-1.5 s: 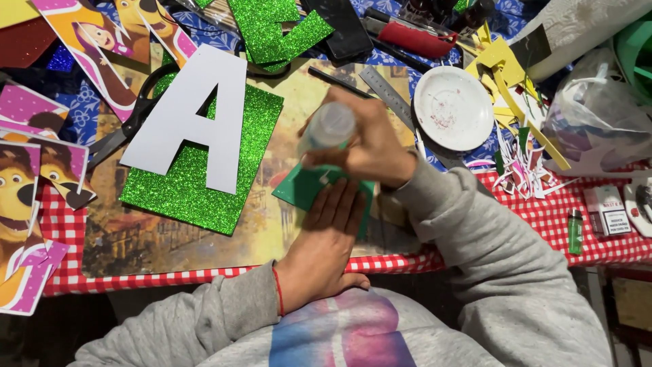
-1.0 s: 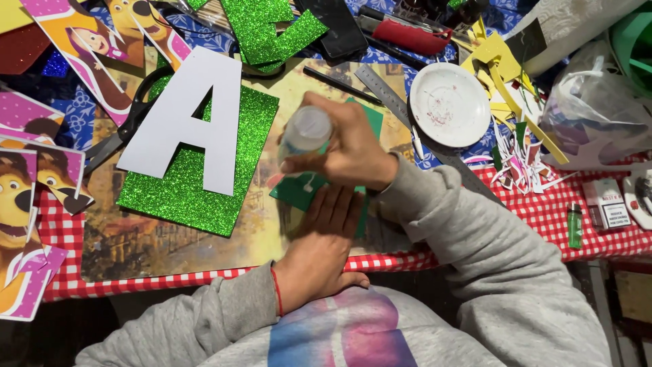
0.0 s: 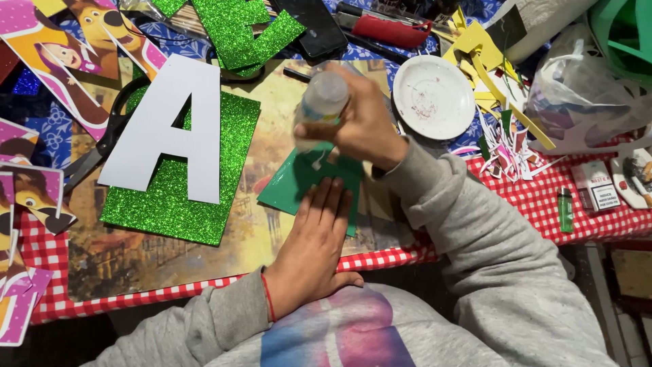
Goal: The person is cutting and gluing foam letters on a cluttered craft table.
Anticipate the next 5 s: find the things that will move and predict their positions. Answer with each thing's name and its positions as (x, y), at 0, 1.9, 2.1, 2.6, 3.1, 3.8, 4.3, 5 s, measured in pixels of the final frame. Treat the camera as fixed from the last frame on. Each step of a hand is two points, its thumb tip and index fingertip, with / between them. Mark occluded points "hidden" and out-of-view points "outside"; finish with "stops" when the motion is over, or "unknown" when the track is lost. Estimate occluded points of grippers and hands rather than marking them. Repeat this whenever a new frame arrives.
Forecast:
clear glue bottle: (320, 106) (368, 53) (383, 60) (401, 80) (405, 73) (399, 121) (399, 156) (397, 198)
plain green foam letter A: (316, 173) (326, 165) stops
right hand: (298, 130)/(312, 100) (339, 66)/(362, 36) (353, 73)/(372, 40) (369, 96)/(392, 74) (374, 85)/(397, 62) (371, 129)/(393, 109) (372, 171)/(393, 149) (369, 214)/(388, 189)

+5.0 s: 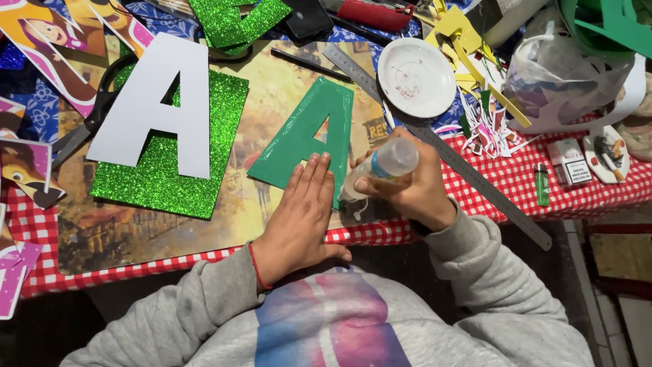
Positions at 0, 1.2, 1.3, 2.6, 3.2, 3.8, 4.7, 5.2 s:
clear glue bottle: (382, 167) (360, 163) (360, 165) (361, 147) (368, 133) (379, 101) (371, 62) (369, 42)
left hand: (352, 260)/(327, 171) (306, 185)/(287, 181) (311, 187)/(288, 183) (315, 197)/(303, 173) (316, 198)/(306, 172) (318, 200)/(299, 181) stops
right hand: (355, 184)/(374, 158) (336, 186)/(359, 159) (337, 186)/(358, 160) (333, 168)/(357, 143) (340, 149)/(361, 126) (350, 119)/(367, 97) (342, 80)/(361, 53) (339, 57)/(359, 35)

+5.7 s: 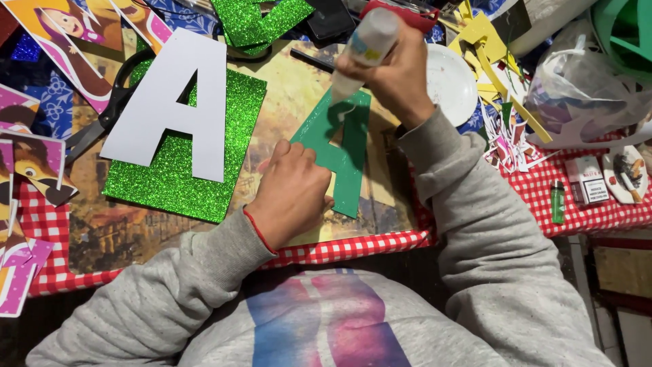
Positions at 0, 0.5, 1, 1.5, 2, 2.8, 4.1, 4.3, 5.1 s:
clear glue bottle: (365, 49) (354, 88) (370, 73) (360, 88) (347, 99) (342, 89) (383, 42) (368, 66) (353, 118)
plain green foam letter A: (333, 147) (328, 147) (328, 144) (327, 144) (323, 150) (330, 152) (331, 151) (330, 150) (318, 147)
left hand: (329, 205)/(313, 188) (321, 198)/(309, 194) (322, 199)/(306, 199) (323, 208)/(304, 192) (325, 224)/(306, 185) (329, 229)/(309, 209) (328, 230)/(308, 179) (328, 230)/(308, 178) (326, 229)/(306, 188)
right hand: (337, 66)/(357, 41) (329, 97)/(351, 75) (342, 88)/(364, 65) (329, 108)/(350, 82) (318, 118)/(342, 95) (310, 107)/(333, 86) (353, 53)/(377, 29) (340, 81)/(359, 57) (329, 136)/(350, 116)

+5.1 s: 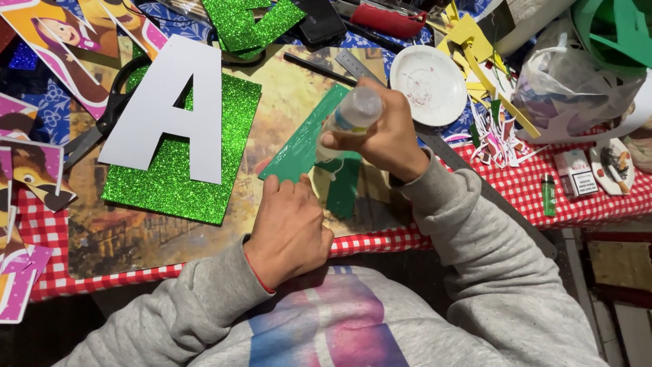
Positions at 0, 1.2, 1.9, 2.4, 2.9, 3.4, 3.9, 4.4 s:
clear glue bottle: (350, 118) (364, 128) (374, 114) (372, 128) (383, 148) (377, 147) (402, 137) (382, 165)
left hand: (325, 230)/(304, 189) (323, 230)/(303, 215) stops
right hand: (326, 137)/(347, 117) (337, 151)/(355, 126) (343, 137)/(367, 112) (345, 151)/(366, 126) (358, 175)/(375, 146) (350, 167)/(373, 140) (371, 163)/(386, 139) (357, 181)/(378, 151)

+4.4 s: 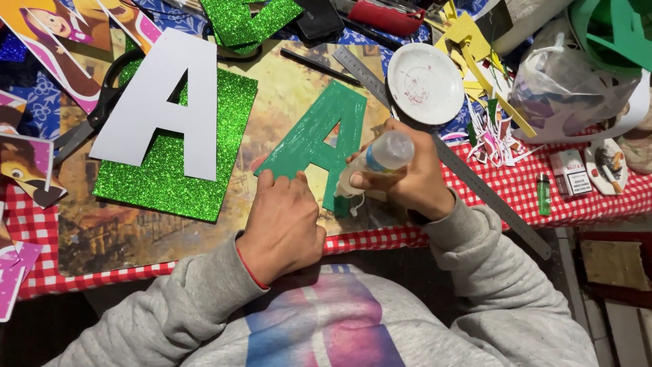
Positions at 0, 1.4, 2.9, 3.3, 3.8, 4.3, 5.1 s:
clear glue bottle: (378, 160) (406, 67) (313, 126) (302, 132) (301, 138) (291, 129) (327, 135)
plain green foam letter A: (324, 145) (327, 146) (319, 168) (316, 170) (317, 171) (314, 168) (306, 153)
left hand: (315, 226)/(298, 211) (316, 228)/(300, 212) (261, 214)/(260, 181) (263, 217)/(263, 185) (264, 219)/(264, 189) (266, 223)/(261, 205) (263, 220)/(264, 182)
right hand: (353, 177)/(374, 147) (382, 70)/(404, 54) (288, 153)/(301, 121) (277, 160)/(295, 126) (274, 166)/(301, 134) (262, 156)/(293, 129) (297, 163)/(318, 136)

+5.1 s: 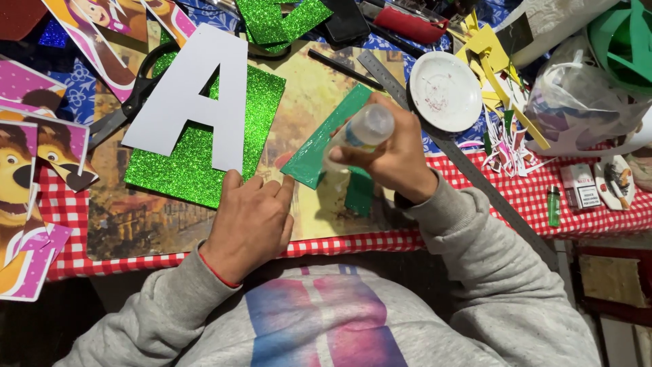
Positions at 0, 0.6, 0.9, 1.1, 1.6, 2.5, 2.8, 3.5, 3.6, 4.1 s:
clear glue bottle: (361, 133) (369, 131) (369, 118) (349, 130) (337, 127) (355, 93) (354, 94) (411, 57) (416, 57) (504, 38)
plain green foam letter A: (334, 149) (335, 149) (341, 150) (339, 157) (345, 159) (345, 152) (346, 151) (349, 149) (349, 150) (355, 149)
right hand: (329, 158)/(350, 132) (336, 150)/(360, 126) (333, 139)/(358, 119) (319, 147)/(346, 124) (309, 140)/(335, 118) (326, 106)/(351, 85) (323, 109)/(349, 87) (381, 66)/(407, 47) (386, 63)/(412, 45) (559, 1)/(499, 4)

